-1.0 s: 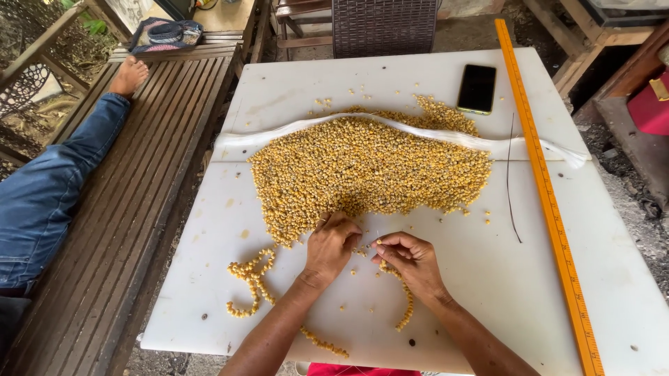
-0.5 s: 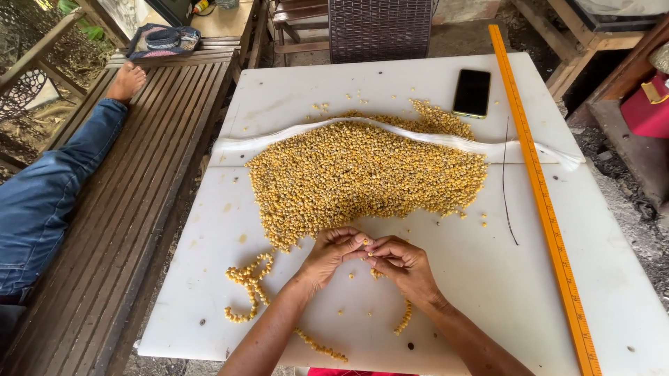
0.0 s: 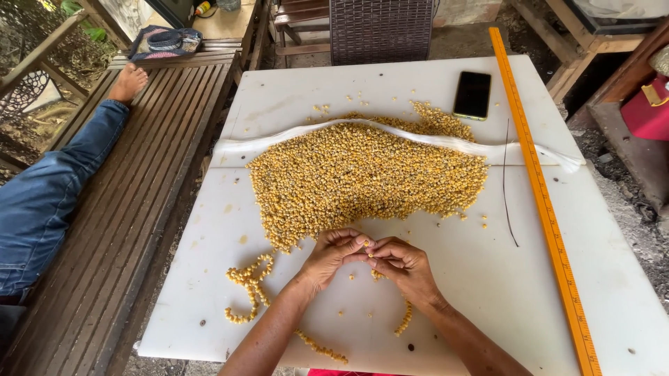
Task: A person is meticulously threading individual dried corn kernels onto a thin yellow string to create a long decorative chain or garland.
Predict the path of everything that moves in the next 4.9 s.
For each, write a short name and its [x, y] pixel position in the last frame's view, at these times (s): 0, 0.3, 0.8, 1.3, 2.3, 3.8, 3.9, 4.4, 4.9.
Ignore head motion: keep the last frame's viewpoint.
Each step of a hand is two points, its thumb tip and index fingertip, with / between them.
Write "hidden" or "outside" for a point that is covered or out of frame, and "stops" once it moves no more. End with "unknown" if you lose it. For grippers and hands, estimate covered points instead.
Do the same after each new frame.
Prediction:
left hand: [367, 235]/[369, 240] [368, 238]/[371, 238] [358, 258]/[358, 253] [368, 240]/[369, 242] [368, 238]/[369, 243] [349, 236]/[351, 229] [356, 233]/[360, 226] [366, 243]/[367, 232] [371, 248]/[373, 232]
right hand: [368, 260]/[368, 258] [371, 257]/[372, 254] [378, 250]/[377, 248] [368, 262]/[368, 261] stops

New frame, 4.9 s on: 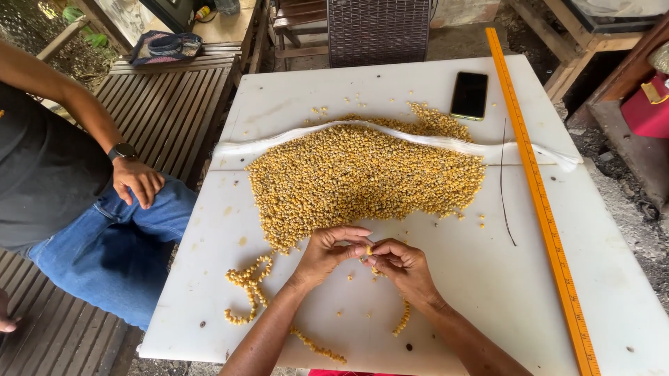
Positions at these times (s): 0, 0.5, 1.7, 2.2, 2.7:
left hand: [368, 249]/[370, 233] [367, 242]/[367, 239] [359, 247]/[358, 228] [363, 249]/[362, 228] [363, 260]/[363, 255]
right hand: [368, 259]/[368, 258] [367, 257]/[364, 248] [366, 264]/[365, 265] [368, 258]/[367, 256] [381, 248]/[381, 243]

